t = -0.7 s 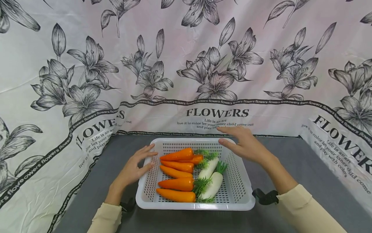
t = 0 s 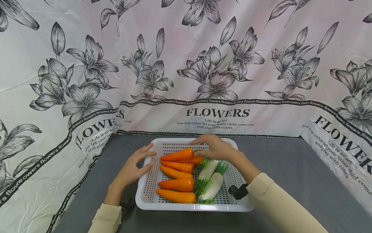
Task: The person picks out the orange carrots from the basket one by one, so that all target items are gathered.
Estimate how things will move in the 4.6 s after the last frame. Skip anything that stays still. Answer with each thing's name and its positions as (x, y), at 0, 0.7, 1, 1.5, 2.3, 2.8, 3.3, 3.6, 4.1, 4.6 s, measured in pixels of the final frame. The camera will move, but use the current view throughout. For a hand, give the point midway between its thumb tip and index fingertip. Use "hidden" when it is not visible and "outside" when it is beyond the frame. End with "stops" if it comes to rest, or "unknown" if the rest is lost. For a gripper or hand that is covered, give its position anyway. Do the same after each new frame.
orange carrot: (180, 155) (179, 155) (179, 157) (179, 158) (190, 145) (232, 134) (248, 148) stops
right hand: (195, 149) (186, 154) (186, 156) (186, 157) (200, 144) (241, 135) (255, 151) (255, 153) stops

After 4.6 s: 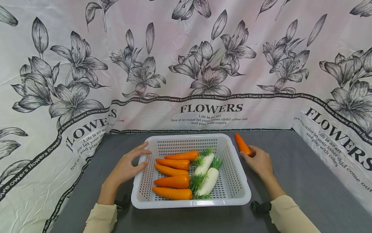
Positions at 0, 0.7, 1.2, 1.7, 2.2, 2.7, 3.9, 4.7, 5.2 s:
right hand: (248, 149) (249, 145) (245, 129) (226, 124) (206, 132) (194, 145) (190, 158) (188, 158) (187, 160)

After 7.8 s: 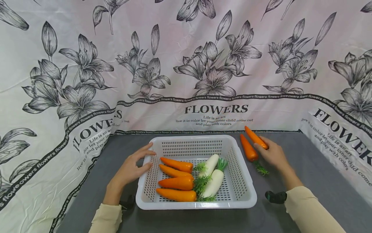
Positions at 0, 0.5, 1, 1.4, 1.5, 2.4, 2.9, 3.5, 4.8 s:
orange carrot: (257, 139) (259, 143) (258, 145) (257, 146) (257, 146) stops
right hand: (175, 156) (183, 156) unknown

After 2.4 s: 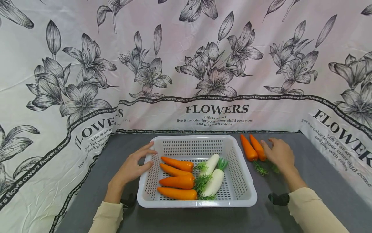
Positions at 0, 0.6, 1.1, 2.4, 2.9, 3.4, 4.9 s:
right hand: (266, 140) (243, 121) (214, 126) (187, 160) (187, 164) (188, 160) (189, 162)

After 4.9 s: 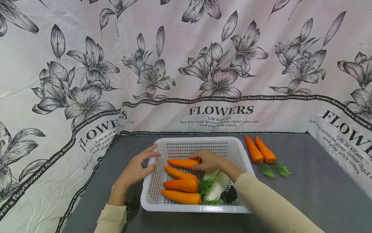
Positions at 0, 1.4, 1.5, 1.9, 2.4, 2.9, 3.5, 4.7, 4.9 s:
orange carrot: (185, 164) (184, 147) (184, 146) (186, 137) (210, 118) (248, 119) (277, 141) (276, 149) (276, 149)
right hand: (193, 164) (191, 149) (191, 147) (195, 138) (219, 120) (255, 122) (280, 142) (280, 149) (280, 149)

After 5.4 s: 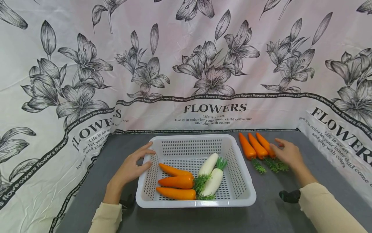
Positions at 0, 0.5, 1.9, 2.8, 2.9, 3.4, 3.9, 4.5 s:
orange carrot: (176, 172) (176, 172) (176, 172) (176, 172) (176, 172) (175, 172) (177, 167) (177, 161)
right hand: (274, 141) (261, 122) (202, 135) (185, 166) (185, 167) (184, 173) (185, 167) (185, 161)

